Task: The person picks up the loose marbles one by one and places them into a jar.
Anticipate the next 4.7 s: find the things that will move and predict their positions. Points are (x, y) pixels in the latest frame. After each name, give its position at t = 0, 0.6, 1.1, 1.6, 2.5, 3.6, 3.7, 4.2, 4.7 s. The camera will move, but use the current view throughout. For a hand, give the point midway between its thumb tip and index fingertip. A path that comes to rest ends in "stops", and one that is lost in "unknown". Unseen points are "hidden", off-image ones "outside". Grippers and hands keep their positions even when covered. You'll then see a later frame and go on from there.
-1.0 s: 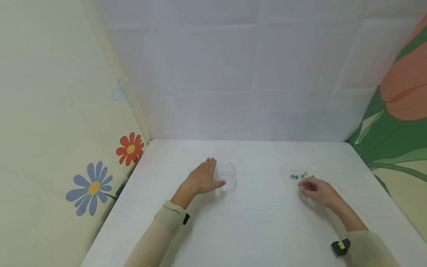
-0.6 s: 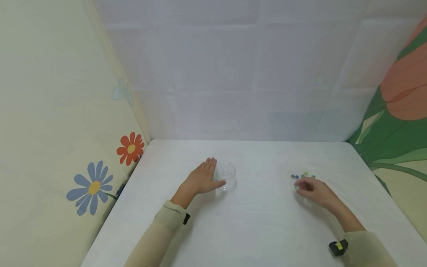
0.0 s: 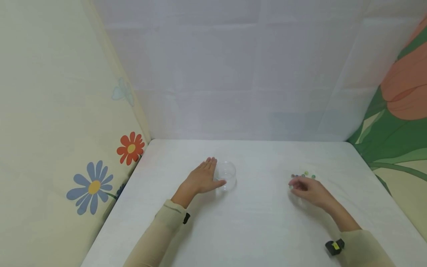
pale blue glass marble: (291, 187) (284, 187) (279, 186) (275, 185) (268, 184) (258, 182) (256, 182) (250, 179) (240, 173)
right hand: (283, 188) (276, 188) (271, 187) (267, 186) (261, 185) (250, 183) (249, 183) (242, 179) (232, 173)

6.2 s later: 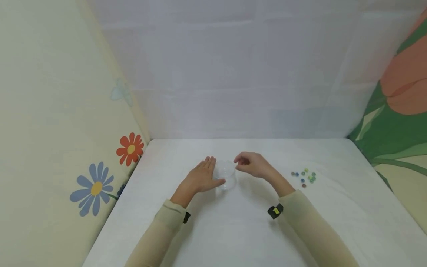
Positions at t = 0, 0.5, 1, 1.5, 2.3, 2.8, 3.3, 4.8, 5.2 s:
right hand: (228, 165) (242, 166) (261, 170) (283, 170) (307, 171) (309, 174) (308, 174) (313, 174) (313, 172)

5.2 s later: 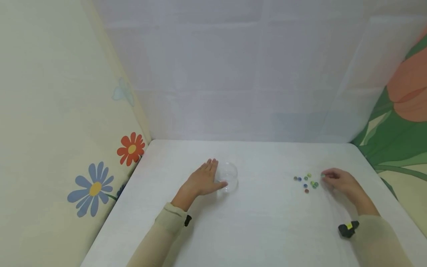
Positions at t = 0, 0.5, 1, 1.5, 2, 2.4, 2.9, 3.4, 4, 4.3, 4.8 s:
green glass marble: (323, 176) (319, 176) (315, 179) (307, 178) (300, 181) (295, 180) (287, 180) (277, 178) (265, 176) (260, 176) (251, 175)
right hand: (316, 177) (311, 177) (307, 178) (300, 179) (292, 182) (288, 182) (279, 181) (269, 179) (258, 176) (253, 177) (244, 175)

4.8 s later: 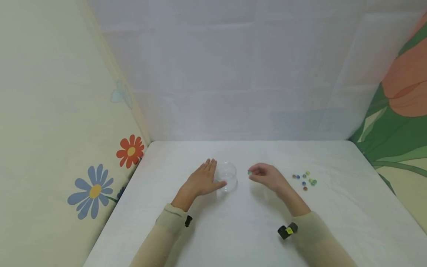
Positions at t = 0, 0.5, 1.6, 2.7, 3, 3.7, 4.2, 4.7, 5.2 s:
green glass marble: (250, 174) (241, 171) (229, 175) stops
right hand: (242, 174) (234, 172) (223, 172) (241, 173) (253, 175) (280, 180) (291, 183) (300, 185) (302, 188)

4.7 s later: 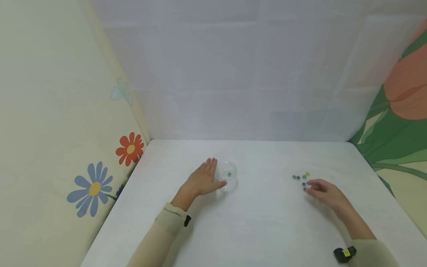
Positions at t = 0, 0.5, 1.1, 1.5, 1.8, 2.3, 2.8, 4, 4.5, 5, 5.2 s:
reddish-brown glass marble: (305, 189) (305, 189) (305, 190) (305, 189) (305, 190) (305, 188) (300, 187) (285, 184) (278, 181) (269, 179) (265, 178)
right hand: (300, 186) (302, 189) (299, 190) (299, 191) (300, 192) (298, 190) (292, 188) (277, 184) (270, 182) (262, 180) (257, 178)

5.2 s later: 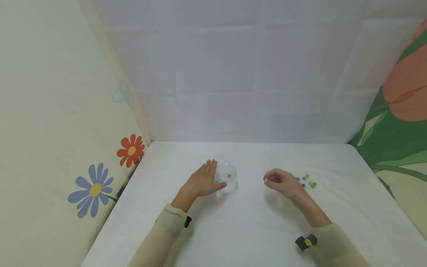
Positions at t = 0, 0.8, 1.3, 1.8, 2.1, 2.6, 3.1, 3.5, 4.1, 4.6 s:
reddish-brown glass marble: (265, 179) (250, 176) (240, 172) (233, 171) (231, 171) (232, 184) stops
right hand: (258, 180) (243, 176) (233, 173) (225, 172) (223, 171) (225, 171) (236, 169) (252, 171) (277, 175) (293, 179)

